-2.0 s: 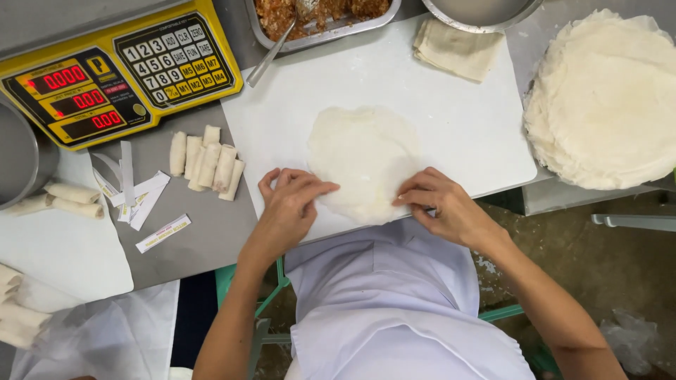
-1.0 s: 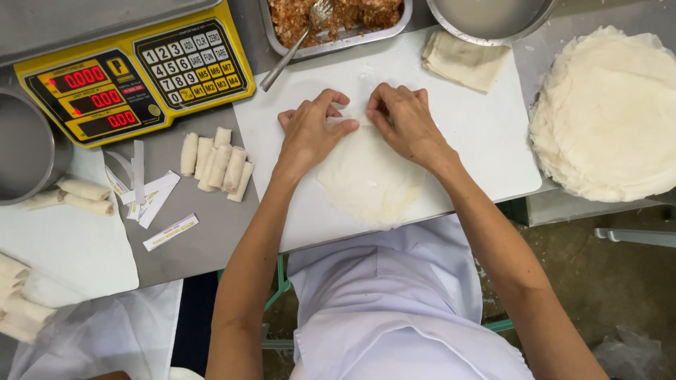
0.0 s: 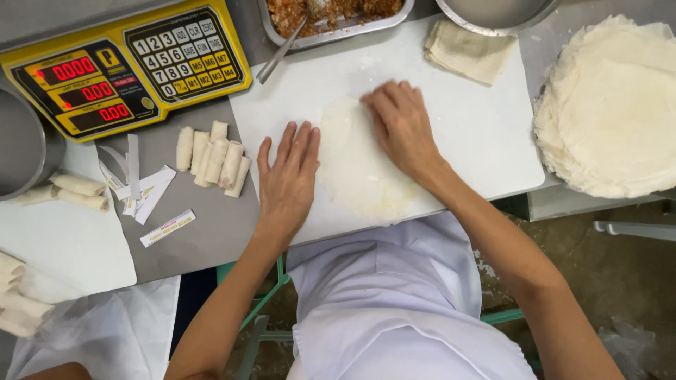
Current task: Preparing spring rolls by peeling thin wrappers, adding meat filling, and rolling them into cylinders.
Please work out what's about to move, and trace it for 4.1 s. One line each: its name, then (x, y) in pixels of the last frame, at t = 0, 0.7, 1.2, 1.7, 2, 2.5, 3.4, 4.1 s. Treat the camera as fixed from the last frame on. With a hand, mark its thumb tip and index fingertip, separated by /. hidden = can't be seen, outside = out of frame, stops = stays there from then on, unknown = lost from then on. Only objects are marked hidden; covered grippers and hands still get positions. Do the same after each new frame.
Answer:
metal fork: (288, 43) (294, 30) (320, 14) outside (321, 23) (346, 60) (325, 202) (312, 176)
portion of meat filling: hidden hidden hidden hidden hidden (381, 39) (375, 201) (375, 201)
left hand: (315, 157)/(321, 131) (281, 51)/(293, 29) (286, 24)/(306, 10) (276, 19)/outside (284, 29)/(311, 13) (314, 77)/(341, 58) (289, 233)/(316, 212) (289, 226)/(302, 191)
right hand: (375, 104)/(365, 101) (382, 184)/(354, 179) (375, 197)/(366, 198) (383, 220)/(369, 210) (376, 233)/(369, 212) (376, 232)/(371, 215) (383, 235)/(377, 223) (395, 216)/(395, 195)

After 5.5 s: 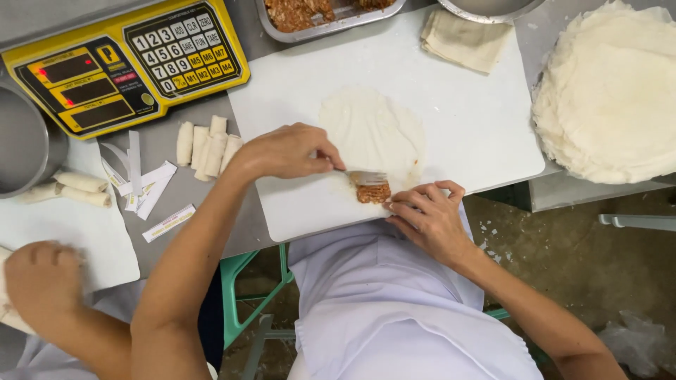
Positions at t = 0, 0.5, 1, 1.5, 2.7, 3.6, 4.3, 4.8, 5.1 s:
thin round spring roll wrapper: (373, 148) (373, 148) (370, 147) (372, 133) (370, 139) (364, 134) (352, 137) (362, 130) (364, 130)
metal fork: (349, 173) (275, 49) (266, 29) (257, 7) stops
left hand: (329, 165)/(340, 170) (250, 44)/(271, 54) outside/(302, 7) (365, 175)/(371, 172) (356, 185)/(354, 184) (388, 173)/(390, 142) (325, 187)/(327, 184) (363, 172)/(366, 178) (360, 175)/(364, 174)
right hand: (389, 214)/(390, 210) (388, 209)/(389, 210) (393, 191)/(391, 190) (384, 183)/(383, 166) (394, 179)/(397, 173) (401, 173)/(398, 164) (376, 173)/(370, 167) (372, 175)/(372, 153) (371, 173)/(371, 164)

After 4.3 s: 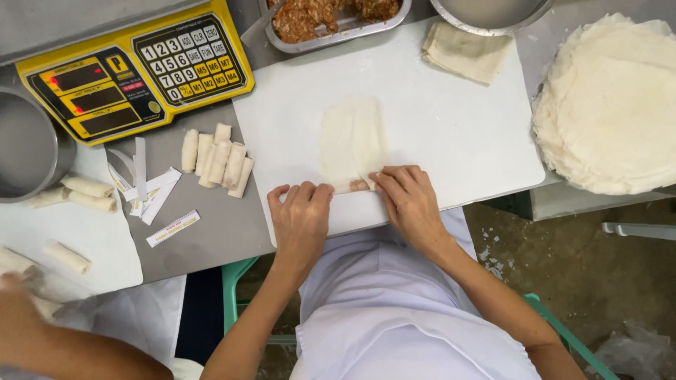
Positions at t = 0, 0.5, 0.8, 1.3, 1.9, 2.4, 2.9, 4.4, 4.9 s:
thin round spring roll wrapper: (354, 148) (364, 141) (366, 142) (370, 140) (372, 138) (371, 131) (369, 121) (378, 140) (382, 144)
left hand: (327, 196)/(329, 193) (364, 183)/(368, 189) (362, 186)/(366, 185) (364, 174)/(363, 172) (362, 166)/(372, 158) (362, 153)/(360, 144) (355, 126)/(356, 124) (396, 18)/(415, 20) (349, 57)/(437, 27)
right hand: (378, 183)/(372, 178) (373, 185)/(374, 164) (372, 183)/(373, 174) (374, 168)/(379, 162) (390, 161)/(388, 161) (390, 156)/(384, 145) (391, 123)/(376, 122) (349, 180)/(373, 132) (354, 194)/(372, 139)

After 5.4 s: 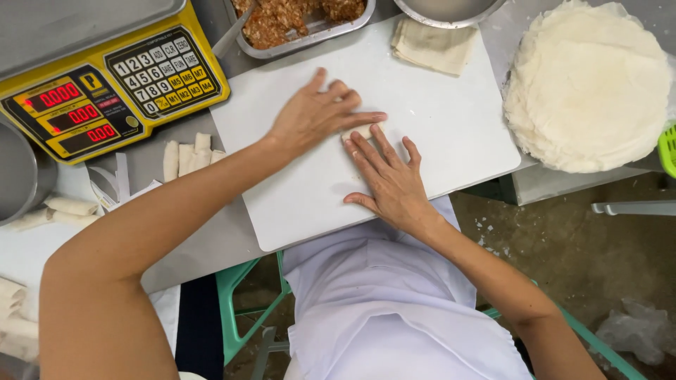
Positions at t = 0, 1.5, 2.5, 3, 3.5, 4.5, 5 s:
thin round spring roll wrapper: (359, 133) (171, 150) (175, 157) stops
thin torn spring roll wrapper: hidden hidden hidden (616, 146) (376, 144) (392, 155) (461, 156)
thin round spring roll wrapper: hidden hidden (589, 82) (610, 138) (373, 141) (360, 146) (341, 163)
left hand: (307, 109)/(386, 111) (179, 159)/(150, 131) (472, 255)/(488, 249) (439, 200)/(435, 147) (335, 155)/(308, 97) (375, 155)/(374, 150) (296, 148)/(300, 127)
right hand: (341, 199)/(349, 142) (307, 270)/(286, 208) (567, 97)/(575, 96) outside (451, 117)/(409, 137) (428, 146)/(411, 150) (511, 120)/(487, 110)

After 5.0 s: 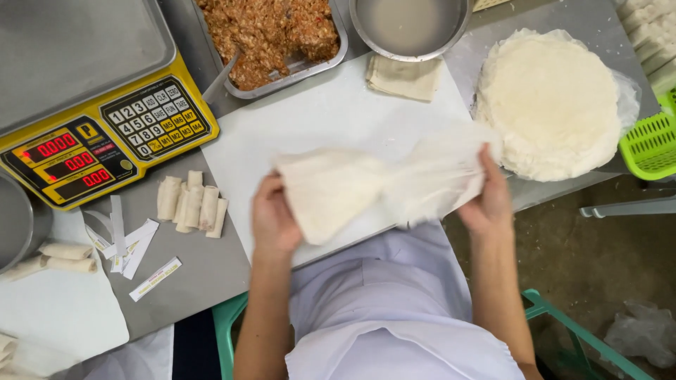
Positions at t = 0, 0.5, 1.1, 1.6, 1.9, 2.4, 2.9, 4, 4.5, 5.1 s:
thin torn spring roll wrapper: (438, 177) (387, 233) (399, 209) (363, 187) (363, 185) (358, 193) (341, 190) (343, 200) (385, 201) (339, 151)
thin round spring roll wrapper: (327, 192) (449, 116) (543, 105) stops
left hand: (284, 181)/(287, 162) (465, 128)/(451, 70) (389, 236)/(403, 200) (340, 166)/(352, 173) (331, 176)/(344, 187) (330, 175)/(343, 174) (339, 179)/(351, 176) (343, 192)/(356, 203) (314, 172)/(319, 154) (311, 154)/(298, 148)
right hand: (479, 142)/(456, 134) (406, 250)/(371, 242) (424, 186)/(431, 163) (414, 180)/(397, 172) (426, 171)/(404, 167) (405, 162)/(388, 157) (382, 173)/(336, 187) (416, 147)/(366, 180) (361, 179)/(361, 197) (369, 146)/(371, 136)

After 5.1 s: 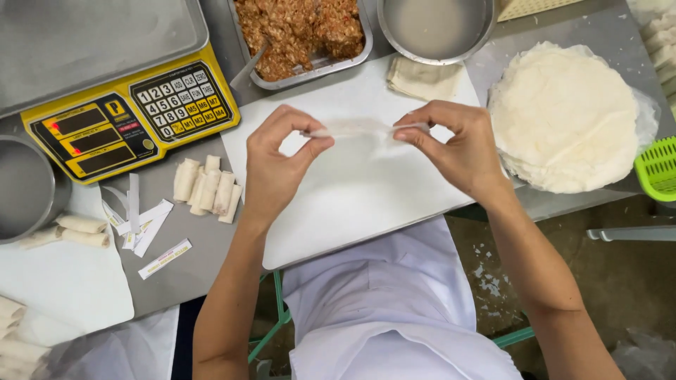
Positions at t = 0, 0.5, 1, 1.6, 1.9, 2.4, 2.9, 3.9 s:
metal fork: (251, 63) (251, 63) (251, 63) (255, 47) (257, 39) (274, 51) (290, 60) (317, 190)
thin torn spring roll wrapper: (362, 137) (357, 166) (353, 168) (358, 170) stops
portion of meat filling: hidden hidden hidden hidden hidden hidden (308, 62) (354, 190)
left hand: (335, 138)/(323, 131) (323, 207)/(328, 211) (352, 211)/(330, 163) (259, 50)/(270, 37) (237, 68)/(244, 70) (252, 71)/(257, 72) (256, 72)/(285, 70) (291, 211)/(312, 195)
right hand: (392, 134)/(395, 124) (389, 199)/(385, 203) (355, 201)/(366, 149) (316, 187)/(323, 143) (306, 199)/(320, 141) (339, 267)/(343, 209) (356, 264)/(362, 222) (355, 249)/(362, 227)

